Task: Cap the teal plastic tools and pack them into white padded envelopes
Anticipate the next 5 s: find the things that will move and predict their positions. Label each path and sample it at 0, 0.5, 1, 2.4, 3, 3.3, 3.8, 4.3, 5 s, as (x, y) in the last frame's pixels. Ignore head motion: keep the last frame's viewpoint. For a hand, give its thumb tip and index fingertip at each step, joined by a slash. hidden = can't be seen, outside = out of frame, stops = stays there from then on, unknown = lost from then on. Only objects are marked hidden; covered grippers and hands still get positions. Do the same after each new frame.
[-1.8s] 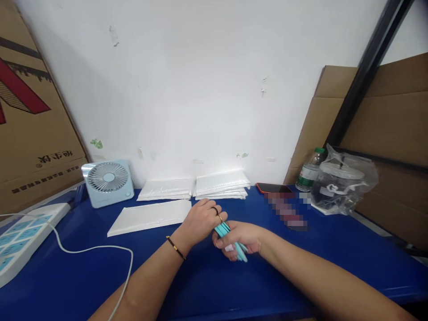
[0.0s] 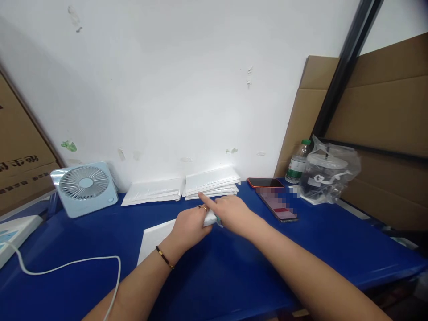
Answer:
bundle of teal plastic tools: (218, 219) (212, 218) (221, 232) hidden hidden hidden hidden hidden hidden
white padded envelope: (167, 235) (165, 237) (176, 238) (193, 261) (196, 256) (198, 230) (212, 175) stops
white padded envelope: (154, 189) (154, 189) (154, 189) (154, 189) (154, 189) (154, 189) (154, 189) (150, 190) (169, 237)
left hand: (208, 224)/(207, 218) (207, 229)/(206, 216) (207, 257)/(209, 208) outside/(210, 282) (208, 285)/(197, 307) (190, 274)/(195, 269) (183, 279)/(186, 265) (182, 278)/(185, 261) (164, 224)/(165, 222)
right hand: (221, 217)/(204, 193) (213, 203)/(208, 190) (219, 207)/(217, 202) (236, 289)/(231, 292) (225, 307)/(210, 289) (228, 243)/(221, 234) (227, 169)/(233, 167) (173, 192)/(173, 188) (217, 246)/(205, 245)

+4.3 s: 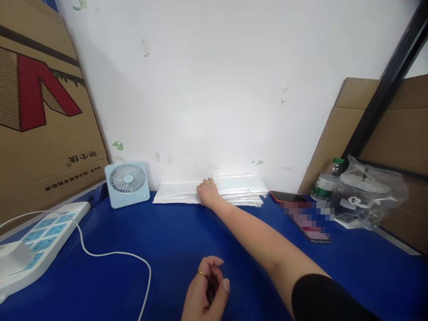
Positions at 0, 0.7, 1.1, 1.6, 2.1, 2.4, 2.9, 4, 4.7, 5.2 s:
white padded envelope: (181, 190) (205, 236) (204, 219) (205, 214) (169, 195) (179, 185) (164, 176) (174, 219) stops
pile of teal plastic tools: hidden hidden hidden hidden (237, 234) (237, 239) (244, 244) (256, 243) stops
teal plastic tool: hidden hidden hidden hidden hidden hidden hidden (253, 197) (247, 214) (245, 221)
left hand: (228, 277)/(223, 262) (202, 224)/(202, 222) (202, 206)/(196, 200) (203, 205)/(200, 198) (176, 190)/(166, 179) (194, 181)/(183, 165) (166, 180)/(163, 169) (204, 230)/(213, 214) (242, 222)/(239, 226) (238, 218)/(237, 223)
right hand: (201, 195)/(200, 191) (252, 254)/(240, 251) (268, 264)/(242, 219) (241, 244)/(238, 235) (247, 248)/(244, 232) (245, 253)/(240, 234) (236, 231)/(233, 230) (267, 205)/(263, 205) (260, 217)/(256, 215) (254, 222)/(250, 219)

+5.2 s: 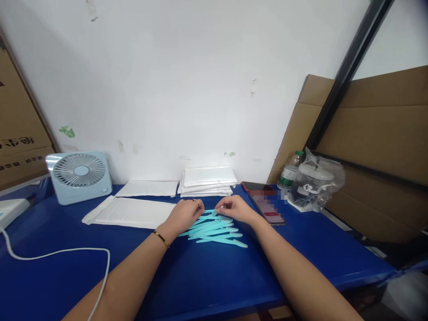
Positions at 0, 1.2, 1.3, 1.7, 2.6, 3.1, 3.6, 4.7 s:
left hand: (202, 209)/(202, 214) (204, 215)/(203, 214) (203, 213)/(203, 214) (202, 212)/(201, 214) (203, 215)/(200, 217) (209, 222)/(205, 224) (199, 213)/(198, 213) (206, 223)/(201, 224)
right hand: (218, 212)/(215, 210) (218, 215)/(218, 213) (218, 215)/(218, 212) (226, 208)/(226, 205) (229, 209)/(229, 207) (225, 221)/(226, 218) (228, 210)/(229, 209) (228, 227)/(229, 223)

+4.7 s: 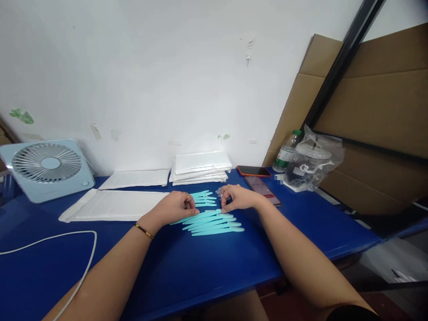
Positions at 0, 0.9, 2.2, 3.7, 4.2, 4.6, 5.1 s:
teal plastic tool: hidden hidden hidden (219, 230) (208, 216) (210, 216) hidden
teal plastic tool: hidden (219, 234) (219, 234) (219, 234) (219, 234) (219, 233) (209, 201)
left hand: (199, 212)/(194, 212) (194, 214)/(189, 214) (200, 221)/(195, 220) (205, 232)/(201, 233) (194, 217)/(190, 220) (207, 229)/(206, 223) (201, 208)/(196, 211)
right hand: (223, 213)/(224, 210) (213, 215)/(215, 213) (222, 219)/(224, 215) (233, 224)/(233, 219) (225, 218)/(229, 216) (229, 206)/(231, 205) (224, 201)/(217, 194)

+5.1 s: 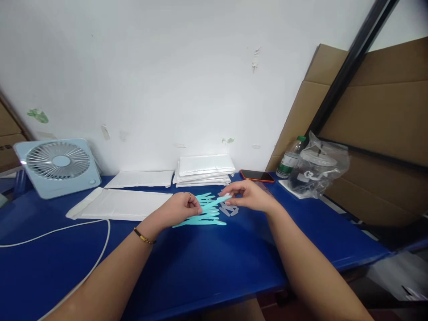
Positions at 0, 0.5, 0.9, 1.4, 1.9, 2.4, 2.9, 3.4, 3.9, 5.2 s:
pile of teal plastic tools: (203, 210) (203, 210) (203, 210) (203, 210) (203, 210) (203, 210) (203, 210) (202, 210) (207, 227) (201, 229)
teal plastic tool: (213, 203) (205, 194) (202, 188) (203, 187) (203, 187) (204, 189) hidden hidden hidden hidden
teal plastic tool: hidden hidden hidden hidden hidden hidden (205, 234) (211, 179) (196, 203) hidden
left hand: (204, 210)/(200, 213) (196, 196)/(193, 199) (193, 185)/(190, 189) (193, 184)/(191, 188) (192, 184)/(191, 188) (193, 185)/(193, 189) (200, 223)/(198, 226) (210, 223)/(206, 203) (211, 221)/(212, 213) (199, 205)/(206, 197)
right hand: (227, 205)/(220, 197) (232, 185)/(228, 184) (231, 183)/(228, 181) (226, 185)/(225, 188) (226, 184)/(226, 186) (224, 186)/(223, 188) (227, 221)/(227, 221) (228, 185)/(228, 187) (217, 198)/(216, 199) (225, 203)/(223, 202)

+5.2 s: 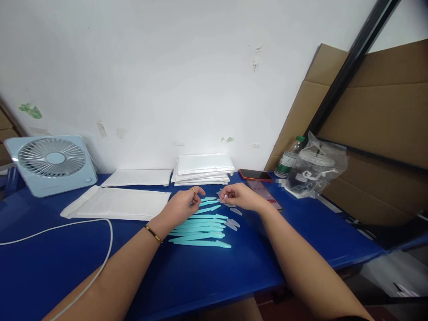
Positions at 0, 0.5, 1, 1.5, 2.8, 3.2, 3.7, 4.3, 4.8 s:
left hand: (198, 204)/(205, 197) (199, 204)/(202, 199) (198, 209)/(199, 211) (197, 207)/(198, 209) (197, 210)/(194, 213) (198, 209)/(196, 209) (199, 211)/(196, 214) (201, 214)/(198, 216) (198, 212)/(197, 213)
right hand: (224, 202)/(222, 202) (226, 203)/(224, 202) (225, 211)/(223, 208) (219, 209)/(217, 206) (229, 213)/(227, 210) (220, 209)/(219, 204) (233, 222)/(231, 217) (233, 213)/(229, 211) (220, 210)/(216, 209)

